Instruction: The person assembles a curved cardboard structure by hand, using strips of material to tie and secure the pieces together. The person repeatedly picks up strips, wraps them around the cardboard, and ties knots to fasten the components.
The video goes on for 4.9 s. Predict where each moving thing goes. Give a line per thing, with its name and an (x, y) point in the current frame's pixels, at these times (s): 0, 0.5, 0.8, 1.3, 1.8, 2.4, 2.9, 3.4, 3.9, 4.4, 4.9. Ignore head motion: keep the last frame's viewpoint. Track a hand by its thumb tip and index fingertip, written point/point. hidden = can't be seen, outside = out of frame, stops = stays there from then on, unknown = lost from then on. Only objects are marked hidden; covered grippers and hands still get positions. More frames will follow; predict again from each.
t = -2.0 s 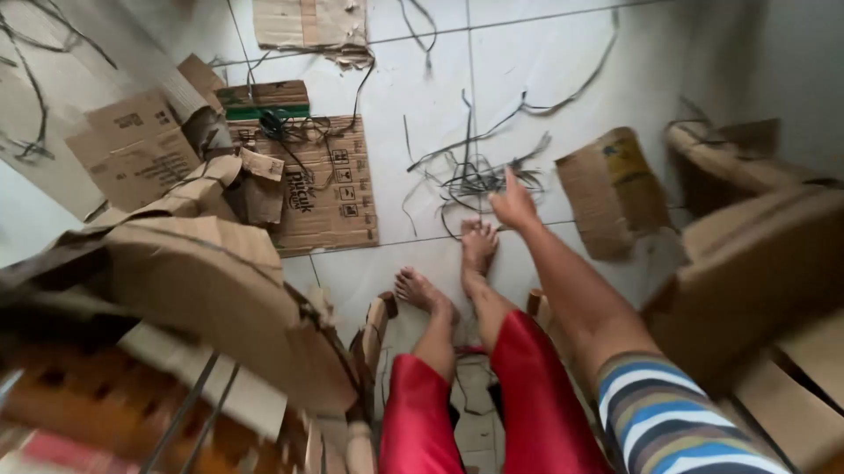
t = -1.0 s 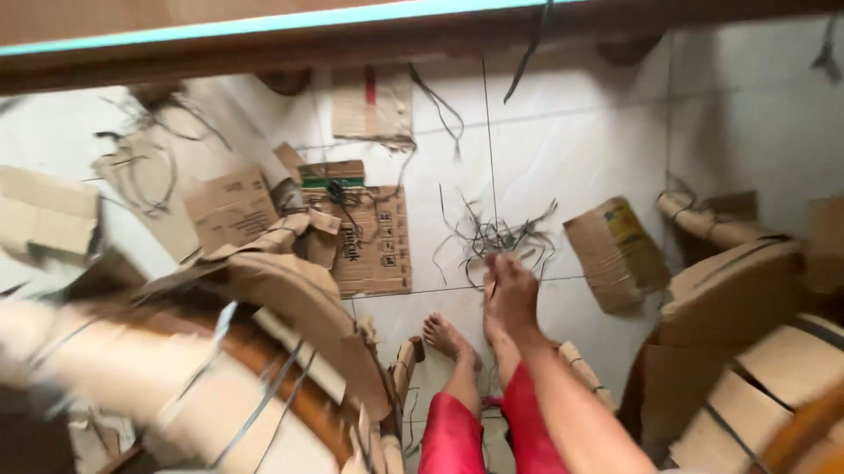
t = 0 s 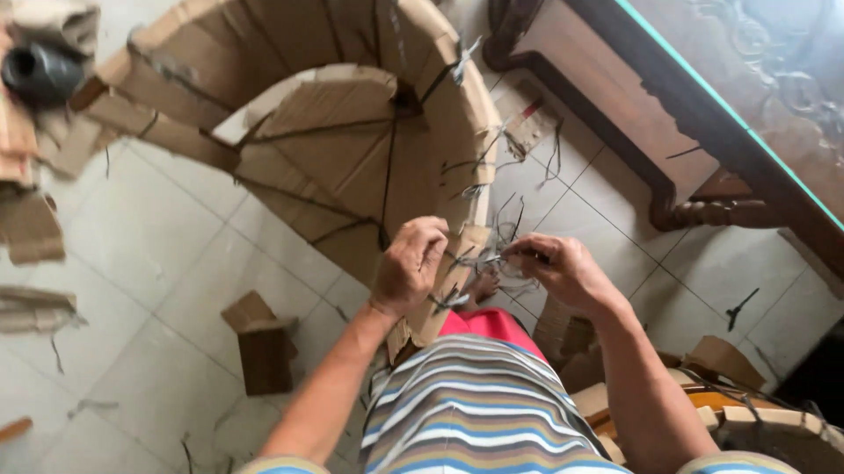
long grey plastic strip: (491, 255) (469, 265) (452, 234) (483, 230) (492, 248) (479, 237) (486, 233) (488, 224) (483, 233) (483, 209) (497, 205)
left hand: (448, 240)/(446, 244) (444, 289)/(444, 290) (398, 220)/(394, 222) (415, 214)/(413, 219) (437, 207)/(439, 212) (449, 190)/(454, 211) (451, 189)/(455, 206) (426, 210)/(430, 224) (441, 186)/(443, 196) (419, 186)/(418, 190) (497, 212)/(495, 204)
right hand: (517, 263)/(505, 253) (502, 279)/(496, 273) (517, 246)/(516, 251) (532, 240)/(530, 246) (519, 240)/(519, 246) (513, 233)/(509, 236) (510, 225)/(507, 230) (499, 204)/(504, 189) (477, 219)/(471, 222) (492, 199)/(489, 209) (492, 210)/(495, 226)

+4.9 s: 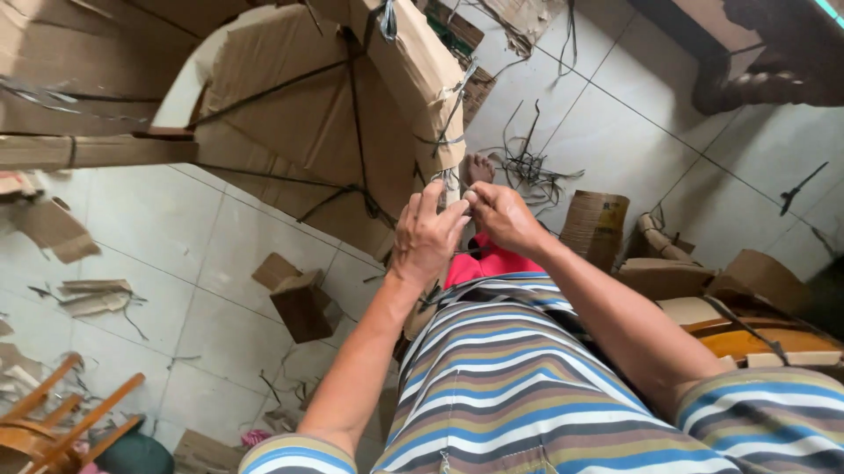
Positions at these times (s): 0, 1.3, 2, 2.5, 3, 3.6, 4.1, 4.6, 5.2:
long grey plastic strip: (464, 204) (449, 262) (461, 234) (460, 232) (455, 225) (452, 214) (454, 233) (444, 232) (444, 231)
left hand: (465, 212)/(462, 202) (383, 215)/(386, 219) (461, 228)/(462, 227) (460, 229)/(459, 230) (450, 220)/(448, 223) (445, 202)/(443, 213) (444, 245)/(441, 247) (467, 270)/(465, 267) (447, 244)/(446, 246)
right hand: (465, 198)/(471, 214) (496, 234)/(497, 241) (467, 241)/(464, 244) (465, 229)/(460, 232) (462, 232)/(463, 218) (453, 227)/(449, 226) (467, 230)/(462, 229) (452, 234)/(452, 241) (448, 235)/(448, 240)

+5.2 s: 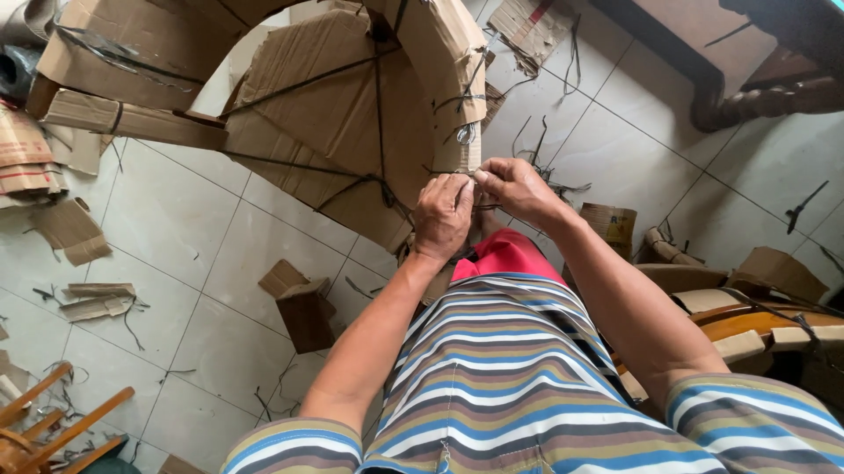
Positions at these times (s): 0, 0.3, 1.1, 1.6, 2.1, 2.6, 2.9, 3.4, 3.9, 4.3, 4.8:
left hand: (471, 183)/(470, 187) (442, 175)/(445, 181) (480, 176)/(485, 172) (478, 167)/(479, 171) (474, 163)/(473, 163) (470, 180)/(463, 151) (468, 177)/(463, 149) (465, 177)/(469, 156) (470, 181)/(468, 176) (472, 180)/(465, 183) (467, 185)/(462, 189)
right hand: (472, 177)/(471, 186) (485, 176)/(486, 176) (486, 175)/(491, 179) (486, 174)/(482, 174) (486, 177)/(485, 172) (480, 175)/(480, 170) (478, 172)/(473, 171) (478, 178)/(476, 178) stops

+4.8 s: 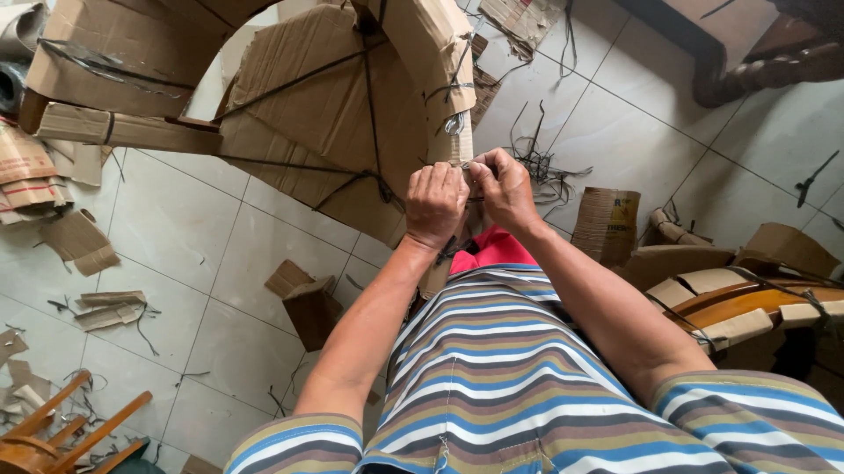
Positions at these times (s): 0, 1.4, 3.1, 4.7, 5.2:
long grey plastic strip: (463, 165) (445, 157) stops
left hand: (459, 175)/(454, 179) (468, 223)/(434, 174) (461, 119)/(429, 102) (445, 189)/(445, 191) (444, 187)/(445, 188)
right hand: (471, 164)/(471, 167) (535, 210)/(536, 201) (560, 197)/(556, 198) (540, 68)/(546, 52) (542, 92)/(547, 87)

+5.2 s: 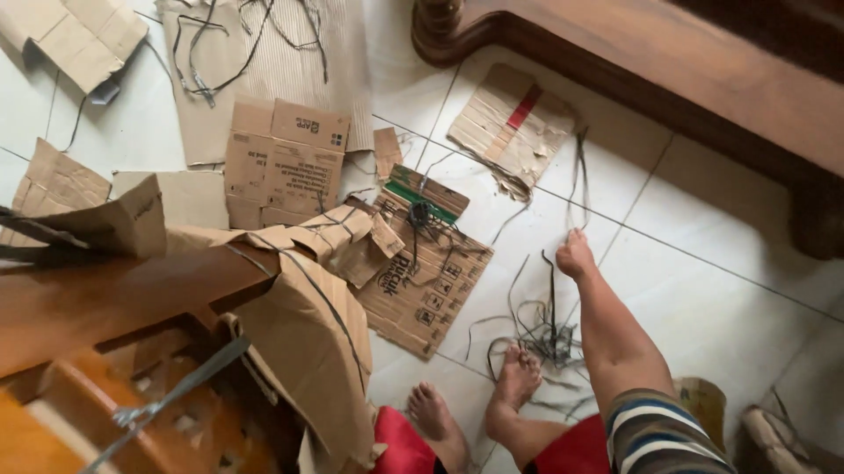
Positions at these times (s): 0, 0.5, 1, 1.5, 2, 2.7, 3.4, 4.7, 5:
folded grey plastic strip: (579, 182) (513, 303) outside outside outside outside (432, 387) hidden hidden
left hand: (421, 411)/(422, 413) outside unknown
right hand: (560, 243)/(567, 233) (550, 412)/(522, 357) unknown

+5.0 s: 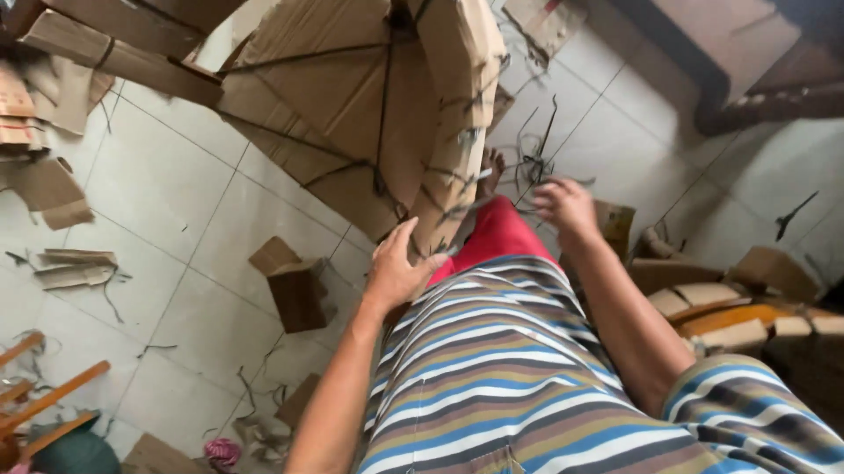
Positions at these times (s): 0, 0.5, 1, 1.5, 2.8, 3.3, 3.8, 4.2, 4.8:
dark plastic strip: (549, 124) (549, 124) (549, 124) (549, 124) (549, 124) (545, 140) (511, 200) (494, 276) (431, 337)
left hand: (444, 255)/(416, 217) (430, 269)/(413, 232) (426, 273)/(410, 239) (418, 264)/(411, 229) (457, 212)/(435, 174) unknown
right hand: (544, 184)/(546, 174) (458, 240)/(454, 226) (458, 278)/(456, 269) (448, 327)/(448, 317) (500, 215)/(498, 212) (516, 160)/(522, 160) (506, 206)/(507, 202) (496, 291)/(488, 273) (454, 362)/(446, 359)

